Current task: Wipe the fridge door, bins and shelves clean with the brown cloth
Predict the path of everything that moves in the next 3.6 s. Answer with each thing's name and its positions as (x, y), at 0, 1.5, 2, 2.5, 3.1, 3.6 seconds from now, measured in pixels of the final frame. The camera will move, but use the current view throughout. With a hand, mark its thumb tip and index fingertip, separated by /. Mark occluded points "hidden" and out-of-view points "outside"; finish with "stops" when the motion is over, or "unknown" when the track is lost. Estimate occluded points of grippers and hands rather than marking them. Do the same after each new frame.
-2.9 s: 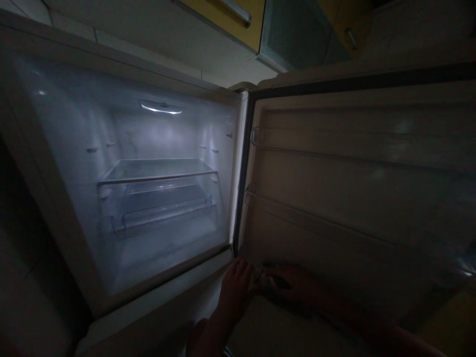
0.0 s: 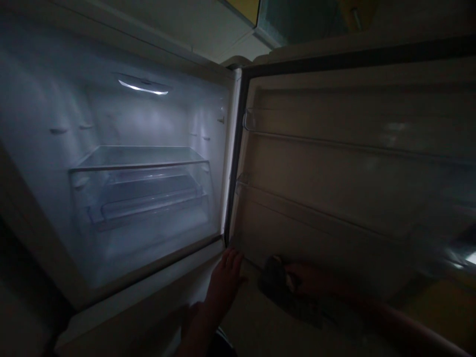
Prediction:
brown cloth: (281, 285) (265, 296) (260, 302) (295, 244) (264, 273) (258, 274)
left hand: (239, 275)/(243, 255) (239, 266)/(247, 264) (242, 298)/(239, 285) (246, 273)/(242, 251) (237, 275)/(244, 258) (236, 276)/(245, 256)
right hand: (291, 294)/(276, 281) (284, 256)/(271, 252) (278, 264)/(262, 259) (286, 265)/(283, 247) (259, 278)/(251, 269) (247, 270)/(236, 253)

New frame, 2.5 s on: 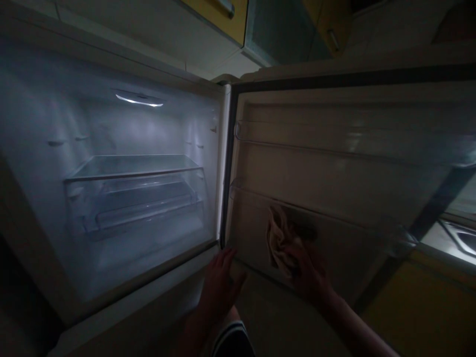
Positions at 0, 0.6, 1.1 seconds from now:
brown cloth: (286, 243) (259, 274) (254, 275)
left hand: (241, 274)/(238, 253) (234, 277)/(240, 260) (232, 279)/(241, 259)
right hand: (278, 263)/(275, 246) (255, 279)/(248, 271) (243, 272)/(232, 257)

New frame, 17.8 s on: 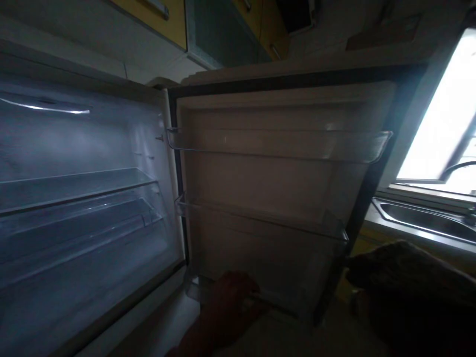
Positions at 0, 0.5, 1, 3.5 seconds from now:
left hand: (269, 308)/(260, 298) (241, 299)/(239, 290) (239, 288)/(242, 283) (218, 298)/(232, 275)

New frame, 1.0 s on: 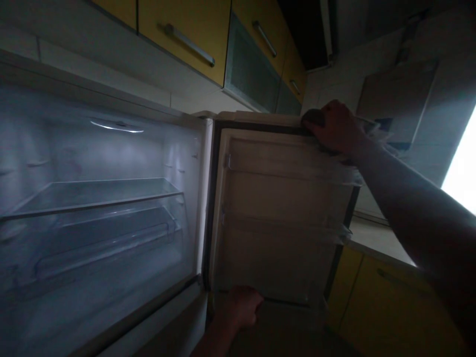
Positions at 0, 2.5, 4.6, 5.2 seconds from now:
brown cloth: (320, 127) hidden (262, 225) (287, 231)
fridge door with clear bins: (283, 210) (293, 215) (298, 213) (298, 213)
left hand: (254, 317)/(257, 312) (231, 325)/(248, 300) (226, 228)/(224, 218) (224, 228)/(222, 216)

